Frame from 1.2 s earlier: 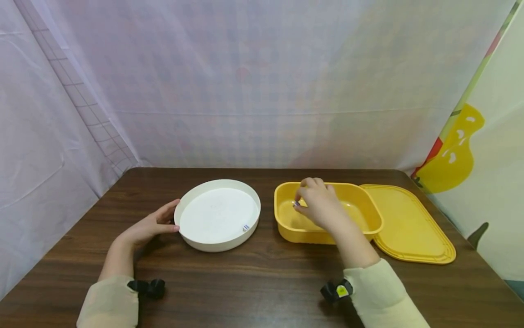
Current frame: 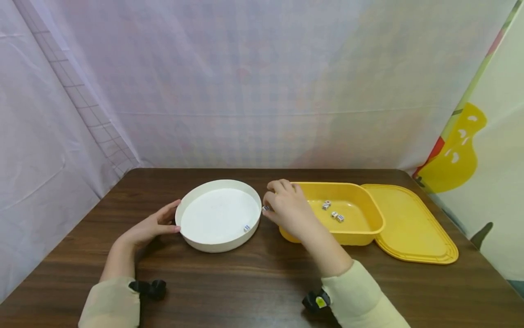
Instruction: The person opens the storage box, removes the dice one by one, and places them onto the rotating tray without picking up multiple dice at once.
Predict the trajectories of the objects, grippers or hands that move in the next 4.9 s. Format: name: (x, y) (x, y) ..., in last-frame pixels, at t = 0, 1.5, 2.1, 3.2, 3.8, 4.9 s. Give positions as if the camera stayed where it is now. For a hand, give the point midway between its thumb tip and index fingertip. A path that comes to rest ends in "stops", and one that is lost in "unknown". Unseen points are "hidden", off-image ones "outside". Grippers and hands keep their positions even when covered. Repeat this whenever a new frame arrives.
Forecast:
small white die: (264, 209) (238, 220) hidden (236, 230) stops
right hand: (272, 209) (245, 219) (243, 221) (257, 215) (274, 210) (305, 204)

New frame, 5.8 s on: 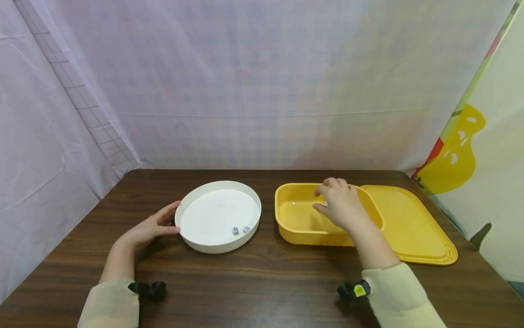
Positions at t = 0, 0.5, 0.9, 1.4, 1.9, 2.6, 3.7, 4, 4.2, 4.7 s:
right hand: (320, 200) (325, 202) (326, 203) (326, 203) (327, 204) (329, 207) (329, 210) (329, 208) (328, 207) (324, 204)

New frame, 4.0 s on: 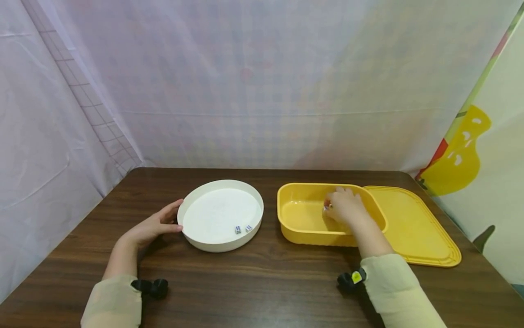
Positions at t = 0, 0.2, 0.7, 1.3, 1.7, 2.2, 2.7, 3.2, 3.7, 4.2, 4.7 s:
small white die: (326, 208) (326, 207) (322, 204) (313, 200) (300, 201) (288, 204) (275, 207) (261, 208) (254, 212) (253, 214) (249, 223)
right hand: (331, 209) (330, 207) (326, 204) (317, 201) (306, 201) (293, 205) (280, 207) (268, 210) (261, 213) stops

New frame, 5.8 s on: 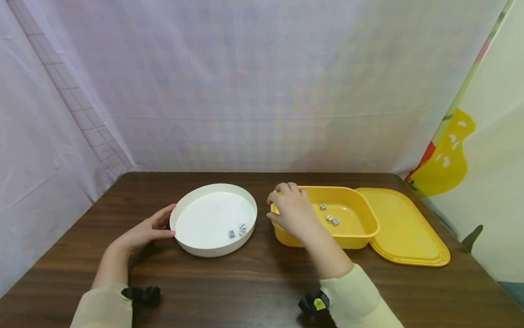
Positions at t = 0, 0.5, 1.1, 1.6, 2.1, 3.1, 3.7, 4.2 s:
right hand: (276, 209) (294, 205) (309, 205) (317, 206) (321, 208) (331, 211) (333, 213) (334, 217)

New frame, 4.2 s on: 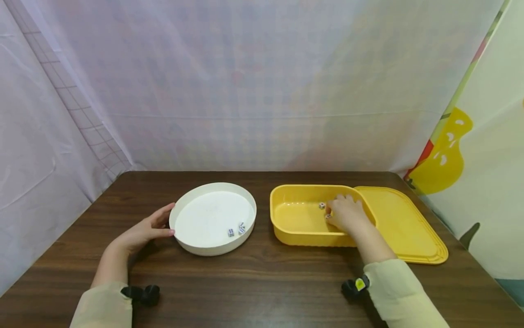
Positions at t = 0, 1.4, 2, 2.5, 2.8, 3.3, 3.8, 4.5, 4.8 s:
small white die: (327, 216) (327, 208) (318, 203) (307, 202) (301, 204) (283, 206) (266, 207) (253, 211) (248, 213)
right hand: (333, 216) (330, 208) (322, 204) (311, 203) (304, 204) (288, 205) (273, 207) (259, 211) (256, 213)

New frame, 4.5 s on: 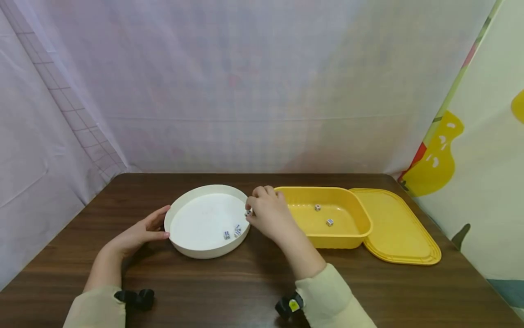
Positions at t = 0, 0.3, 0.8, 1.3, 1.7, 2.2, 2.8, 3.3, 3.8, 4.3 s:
small white die: (249, 213) (244, 215) (243, 216) (243, 226) stops
right hand: (255, 213) (251, 215) (250, 216) (251, 216) (251, 215) (252, 214) (257, 213) (263, 213) (274, 213) (291, 208)

